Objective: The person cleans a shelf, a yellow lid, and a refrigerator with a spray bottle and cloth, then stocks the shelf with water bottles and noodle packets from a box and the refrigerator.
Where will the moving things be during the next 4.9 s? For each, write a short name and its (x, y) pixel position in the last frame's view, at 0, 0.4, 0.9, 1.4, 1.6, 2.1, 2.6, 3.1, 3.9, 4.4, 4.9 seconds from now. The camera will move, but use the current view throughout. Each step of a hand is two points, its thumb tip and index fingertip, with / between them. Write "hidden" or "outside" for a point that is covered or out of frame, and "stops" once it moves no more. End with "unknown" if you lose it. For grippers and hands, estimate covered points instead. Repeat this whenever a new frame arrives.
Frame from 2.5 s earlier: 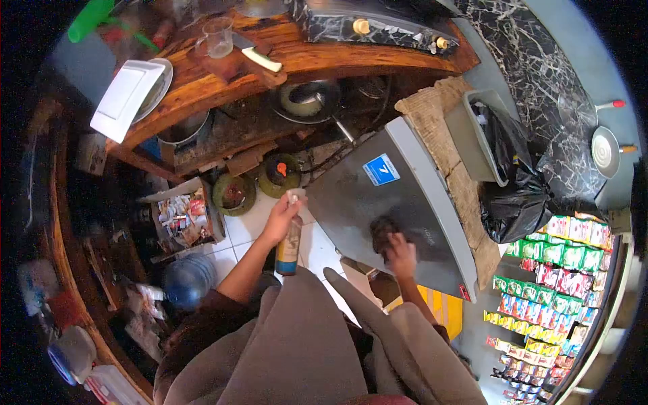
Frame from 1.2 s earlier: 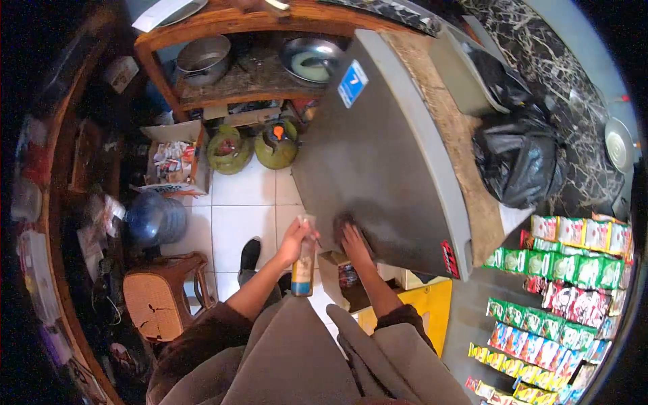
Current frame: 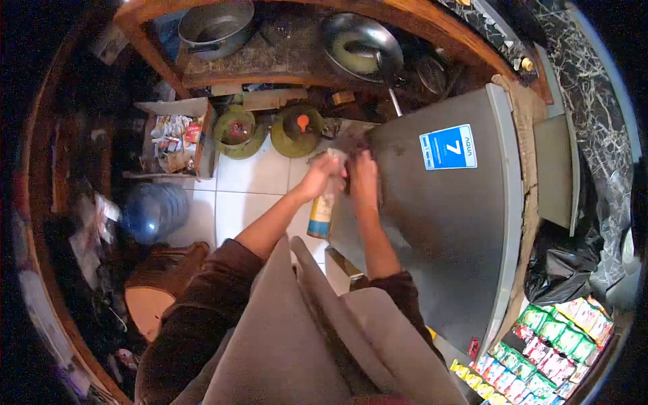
spray bottle with yellow and blue label: (323, 202) (303, 216) (306, 231) (314, 221) (312, 221) (298, 221) (258, 228) (434, 251) (563, 231) (567, 227) (567, 227)
dark maroon plaid cloth: (358, 162) (388, 238) (351, 246) (332, 166) (341, 228) (320, 169) (376, 244) (455, 281) (450, 392) (465, 378) (466, 390)
left hand: (333, 159)/(340, 164) (306, 168)/(314, 172) (300, 193)/(308, 197) (306, 183)/(312, 186) (299, 187)/(306, 192) (279, 195)/(282, 194) (224, 199)/(228, 186) (555, 208)/(523, 117) (587, 247)/(598, 217) (538, 380)/(554, 376) (493, 404)/(501, 398)
right hand: (354, 179)/(354, 167) (383, 250)/(383, 241) (346, 250)/(347, 240) (332, 177)/(332, 167) (331, 226)/(333, 218) (317, 179)/(314, 171) (374, 266)/(373, 255) (461, 333)/(465, 327) outside outside outside

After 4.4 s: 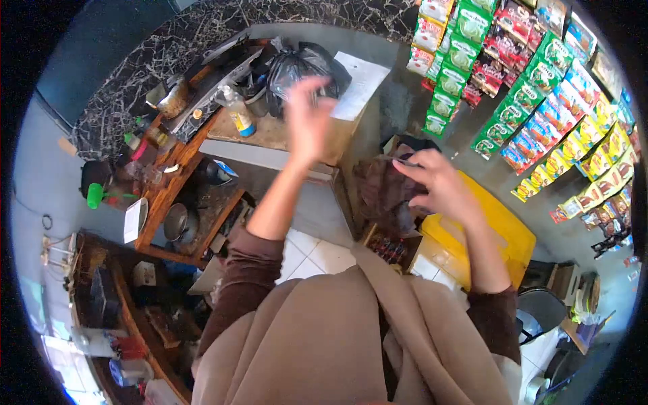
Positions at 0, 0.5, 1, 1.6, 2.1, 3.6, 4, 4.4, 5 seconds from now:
dark maroon plaid cloth: (388, 192) (423, 194) (423, 189) (404, 168) (385, 159) (352, 141) (356, 132) stops
left hand: (327, 109)/(315, 87) (435, 159)/(429, 145) (408, 208)/(400, 192) (335, 190)/(332, 181) (333, 181)/(330, 176) (348, 138)/(339, 130) (403, 197)/(401, 187) (386, 242)/(383, 239) (384, 248)/(378, 246)
right hand: (419, 193)/(405, 175) (456, 134)/(448, 114) (462, 128)/(443, 109) (463, 92)/(458, 81) (431, 71)/(427, 76) (389, 104)/(387, 88) (426, 176)/(425, 165) (406, 249)/(405, 247) (389, 252)/(392, 253)

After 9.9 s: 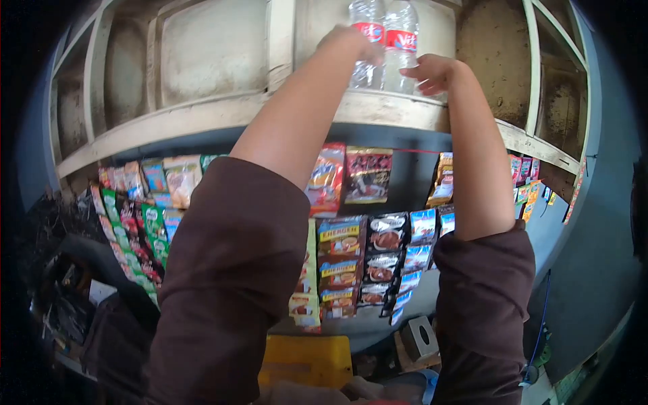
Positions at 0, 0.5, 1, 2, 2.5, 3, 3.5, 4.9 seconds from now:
clear water bottle with red label: hidden hidden hidden hidden hidden (176, 387) (150, 324) (455, 40)
clear water bottle with red label: hidden hidden hidden hidden hidden (201, 393) (201, 360) (494, 57)
left hand: (377, 63)/(348, 42) (261, 338)/(244, 319) (189, 386)/(178, 377) outside outside (177, 401)/(176, 394) (153, 344)/(152, 327) (477, 65)/(430, 38)
right hand: (399, 70)/(415, 71) (352, 294)/(364, 273) (237, 385)/(234, 373) outside outside (198, 398)/(204, 392) (192, 365)/(208, 359) (476, 52)/(506, 60)

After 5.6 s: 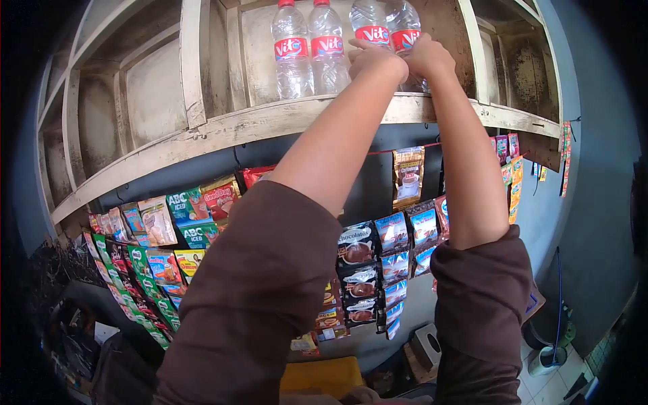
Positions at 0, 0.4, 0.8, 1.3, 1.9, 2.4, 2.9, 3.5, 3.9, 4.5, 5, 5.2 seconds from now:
clear water bottle with red label: (372, 36) (367, 38) (361, 39) hidden hidden hidden hidden hidden hidden (355, 43) stops
clear water bottle with red label: (406, 38) (407, 42) (395, 43) hidden hidden hidden hidden hidden hidden (390, 41) stops
clear water bottle with red label: hidden hidden hidden hidden hidden hidden hidden hidden outside (178, 373) (267, 0) (252, 34)
open brown cardboard box: outside outside outside outside outside outside outside outside outside (227, 368) (263, 361) (248, 363)
left hand: (397, 77)/(358, 43) (393, 68)/(347, 49) (387, 81)/(365, 59) (382, 163)/(375, 121) outside outside outside outside outside (145, 350)/(149, 338) (160, 341)/(170, 317) (159, 346)/(165, 320)
right hand: (401, 64)/(428, 41) (407, 90)/(416, 76) (397, 91)/(406, 76) (415, 120)/(433, 100) (260, 402)/(251, 393) outside outside outside outside (176, 378)/(178, 356) (232, 17)/outside (228, 52)/(280, 25)

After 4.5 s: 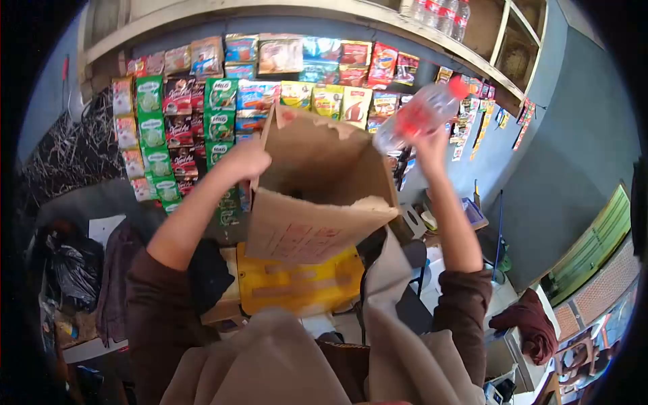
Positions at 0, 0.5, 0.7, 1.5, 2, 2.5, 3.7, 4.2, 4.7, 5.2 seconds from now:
clear water bottle with red label: (420, 114) outside outside outside hidden hidden hidden hidden hidden hidden
open brown cardboard box: (319, 187) (358, 170) (349, 171) (336, 175) (292, 230) (244, 299) (253, 251) (240, 247) (228, 262) (228, 262)
left hand: (263, 162)/(261, 153) (330, 127)/(321, 116) (332, 129)/(321, 116) (312, 155)/(294, 146) (262, 260)/(240, 246) (258, 339)/(232, 338) (259, 264)/(245, 266) (179, 352)/(170, 353) outside unknown
right hand: (399, 129)/(414, 108) outside outside (389, 9)/(395, 4) (411, 12)/(421, 12) (284, 263)/(279, 255) (274, 243)/(277, 232) (208, 276)/(207, 272) outside/(115, 403) unknown

